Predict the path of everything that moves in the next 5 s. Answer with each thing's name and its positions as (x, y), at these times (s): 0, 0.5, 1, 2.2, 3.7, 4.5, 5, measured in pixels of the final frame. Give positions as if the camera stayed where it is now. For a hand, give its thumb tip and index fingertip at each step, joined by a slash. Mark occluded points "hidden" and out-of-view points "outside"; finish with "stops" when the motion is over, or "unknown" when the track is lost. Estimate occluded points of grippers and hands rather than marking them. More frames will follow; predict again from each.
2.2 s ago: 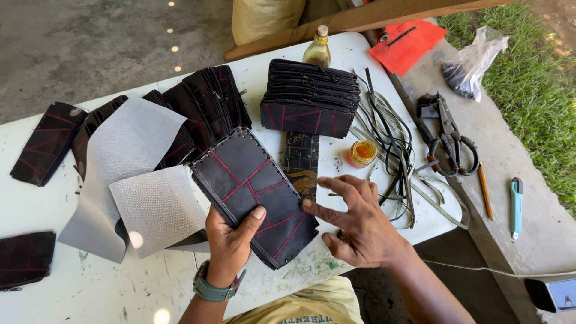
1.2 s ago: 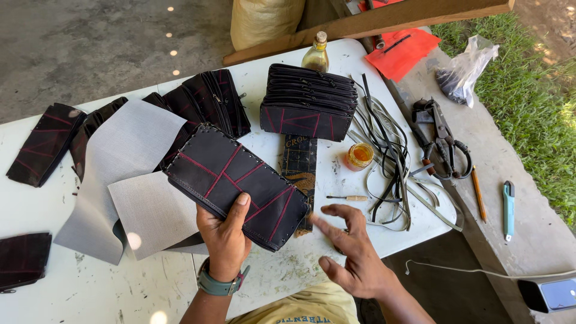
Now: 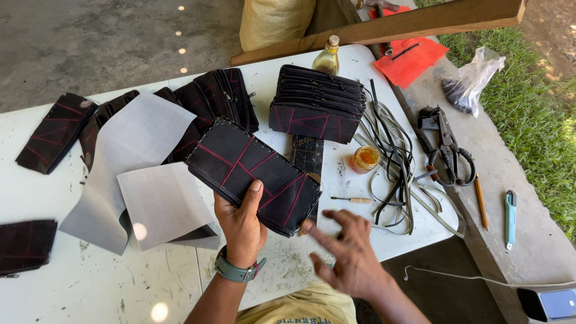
black wallet with red stitching: (254, 176) (267, 185) (274, 197) (314, 148) (316, 128) stops
black wallet with red stitching: hidden hidden hidden hidden hidden (205, 132) (240, 182)
thin glue applicator with wooden handle: (352, 199) (352, 199) (352, 199) (352, 199) (352, 199) (408, 149) (401, 148)
left hand: (257, 182)/(242, 166) (257, 186)/(250, 170) (262, 195)/(267, 180) (299, 140)/(299, 135) (267, 105)/(269, 98) (222, 146)/(219, 149) (248, 198)/(251, 198)
right hand: (315, 256)/(306, 223) (310, 254)/(302, 227) (323, 235)/(321, 202) (384, 214)/(422, 179) (366, 210)/(364, 182) (408, 162)/(415, 137) (401, 153)/(399, 131)

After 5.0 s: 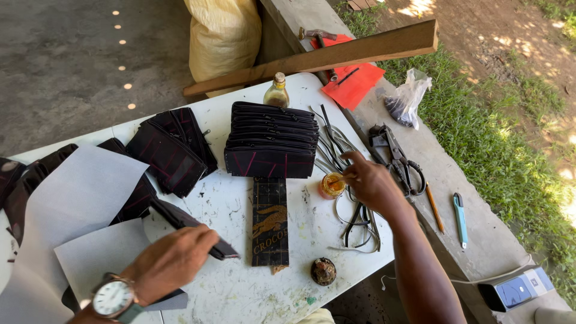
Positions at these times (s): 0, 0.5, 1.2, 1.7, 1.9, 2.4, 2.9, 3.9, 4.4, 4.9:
black wallet with red stitching: (192, 229) (187, 230) (250, 304) (251, 300) (248, 294) (248, 285) (216, 285) (234, 274) (237, 278) (224, 309)
thin glue applicator with wooden handle: (342, 179) (409, 165) (293, 271) (305, 277) (302, 282) (301, 280) (335, 205) (307, 266) (288, 269) (298, 266)
left hand: (203, 244)/(207, 243) (144, 224)/(138, 207) (248, 277)/(249, 258) (251, 281)/(252, 266) (250, 283)/(251, 270) (249, 285)/(251, 276) (218, 278)/(216, 270) (227, 274)/(223, 262) (229, 270)/(226, 259) (229, 290)/(231, 263)
right hand: (348, 175)/(343, 155) (413, 173)/(440, 145) (310, 264)/(324, 226) (329, 268)/(345, 233) (325, 274)/(332, 240) (322, 262)/(307, 235) (343, 204)/(352, 171) (319, 272)/(346, 254) (295, 278)/(321, 265) (312, 265)/(337, 240)

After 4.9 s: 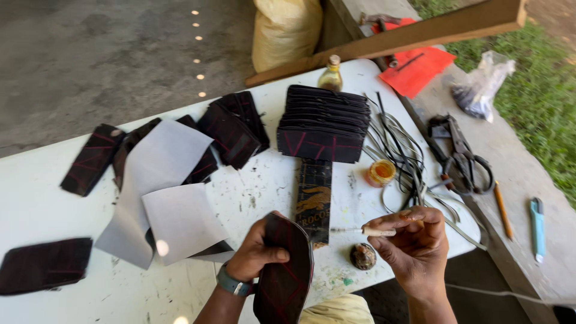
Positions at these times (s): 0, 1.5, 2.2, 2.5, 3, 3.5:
black wallet with red stitching: (284, 268) (278, 262) (281, 270) (278, 269) (242, 249) (244, 214)
thin glue applicator with wooden handle: (364, 230) (390, 254) (369, 243) (387, 212) (394, 165) (438, 173)
left hand: (290, 252)/(293, 230) (290, 258)/(297, 236) (292, 257)/(295, 241) (287, 254)/(289, 237) (245, 276)/(242, 246) (246, 244)/(249, 214)
right hand: (374, 243)/(404, 221) (409, 258)/(424, 238) (386, 253)/(405, 238) (398, 214)/(420, 199) (395, 162)/(398, 147) (442, 179)/(468, 162)

